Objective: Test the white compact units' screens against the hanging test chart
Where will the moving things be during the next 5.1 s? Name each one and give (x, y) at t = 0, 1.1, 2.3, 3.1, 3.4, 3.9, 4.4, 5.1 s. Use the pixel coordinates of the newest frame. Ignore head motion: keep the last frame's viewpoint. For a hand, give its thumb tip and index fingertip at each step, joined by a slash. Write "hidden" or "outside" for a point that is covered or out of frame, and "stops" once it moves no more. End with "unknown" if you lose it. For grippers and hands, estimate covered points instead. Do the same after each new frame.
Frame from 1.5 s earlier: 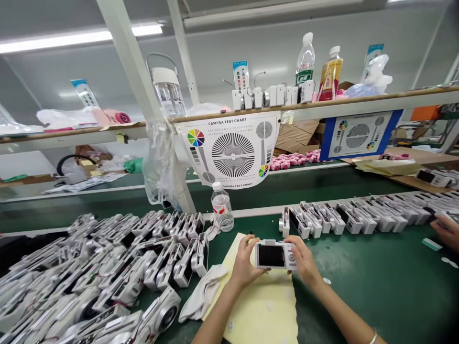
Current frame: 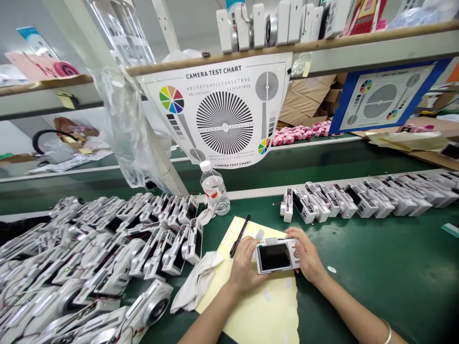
white compact camera: (278, 256) (278, 254) (284, 246) (287, 242) (286, 244) (280, 250) (275, 249) (278, 252)
yellow paper sheet: (255, 287) (255, 287) (267, 285) (278, 307) (280, 304) (278, 297) stops
left hand: (274, 267)/(262, 242) (274, 271)/(261, 240) (264, 271)/(256, 238) (265, 277)/(256, 253) (246, 244)/(237, 230) (267, 263)/(263, 237) (260, 261)/(258, 239) (273, 272)/(260, 240)
right hand: (296, 241)/(285, 240) (296, 240)/(284, 240) (297, 234)/(292, 231) (308, 228)/(297, 229) (307, 230)/(295, 231) (300, 235)/(290, 231) (290, 254)/(285, 230) (291, 253)/(283, 235)

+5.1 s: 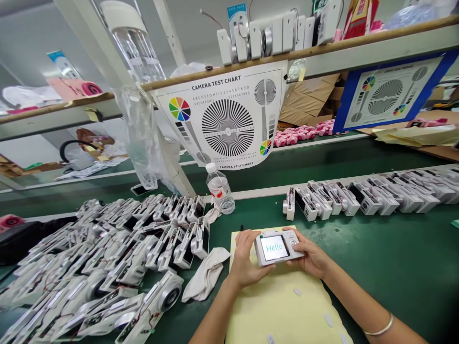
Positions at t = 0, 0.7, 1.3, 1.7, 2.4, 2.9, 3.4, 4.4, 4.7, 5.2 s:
white compact camera: (279, 247) (272, 251) stops
left hand: (274, 264)/(262, 235) (265, 252)/(258, 237) (266, 255)/(257, 241) (266, 254)/(257, 242) (264, 255)/(259, 242) (266, 255)/(258, 241) stops
right hand: (292, 247)/(285, 231) (281, 257)/(279, 238) (280, 264)/(275, 244) (280, 265)/(274, 245) (279, 264)/(275, 243) (278, 264)/(274, 244) (278, 265)/(274, 243) (281, 259)/(277, 241) (280, 262)/(276, 242) (280, 264)/(276, 241)

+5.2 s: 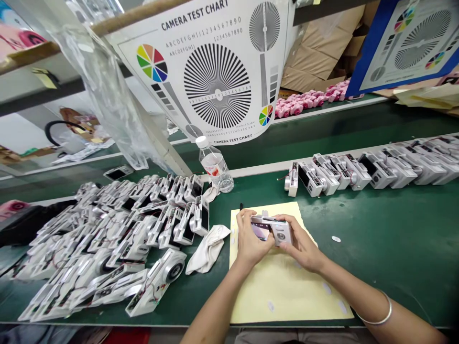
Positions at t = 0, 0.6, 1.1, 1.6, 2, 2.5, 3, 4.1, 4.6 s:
white compact camera: (271, 229) (272, 229) (274, 227) (280, 226) (278, 229) stops
right hand: (280, 242)/(276, 220) (285, 238)/(276, 219) (289, 220)/(283, 215) (292, 210)/(286, 211) (292, 217)/(286, 215) (291, 229)/(281, 221) stops

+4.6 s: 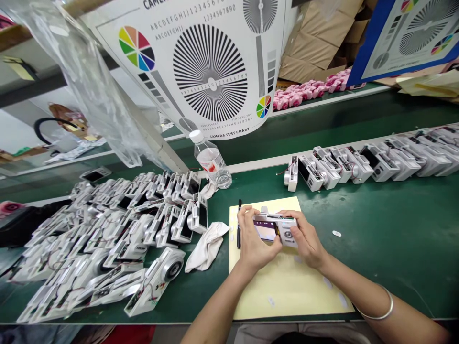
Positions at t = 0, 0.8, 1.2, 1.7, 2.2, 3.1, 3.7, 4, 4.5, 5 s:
white compact camera: (275, 229) (284, 225) (276, 227) (274, 231) (274, 231) (274, 230) (282, 226) (282, 227) (275, 231) (275, 231)
left hand: (274, 235)/(260, 214) (281, 242)/(264, 214) (273, 236)/(261, 212) (272, 235)/(259, 213) (272, 235)/(260, 215) (272, 234)/(259, 215) (280, 245)/(262, 216) (281, 248)/(263, 216) (272, 233)/(260, 214) (272, 234)/(260, 216)
right hand: (291, 226)/(282, 217) (295, 203)/(287, 205) (294, 213)/(285, 210) (292, 226)/(280, 217) (290, 227)/(280, 218) (290, 230)/(279, 219) (295, 206)/(286, 207) (295, 206)/(287, 207) (292, 224)/(281, 216) (291, 227)/(280, 218)

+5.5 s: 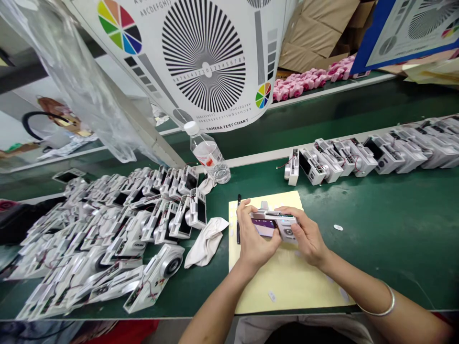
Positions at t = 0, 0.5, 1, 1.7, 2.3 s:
white compact camera: (275, 226) (275, 225) (275, 225) (286, 224) (283, 233)
left hand: (273, 229)/(260, 211) (273, 229)/(261, 211) (275, 229)/(259, 208) (287, 246)/(260, 208) (298, 268)/(262, 215)
right hand: (292, 223)/(280, 214) (293, 225)/(280, 214) (295, 219)/(282, 211) (303, 200)/(292, 200) (292, 204)/(283, 207)

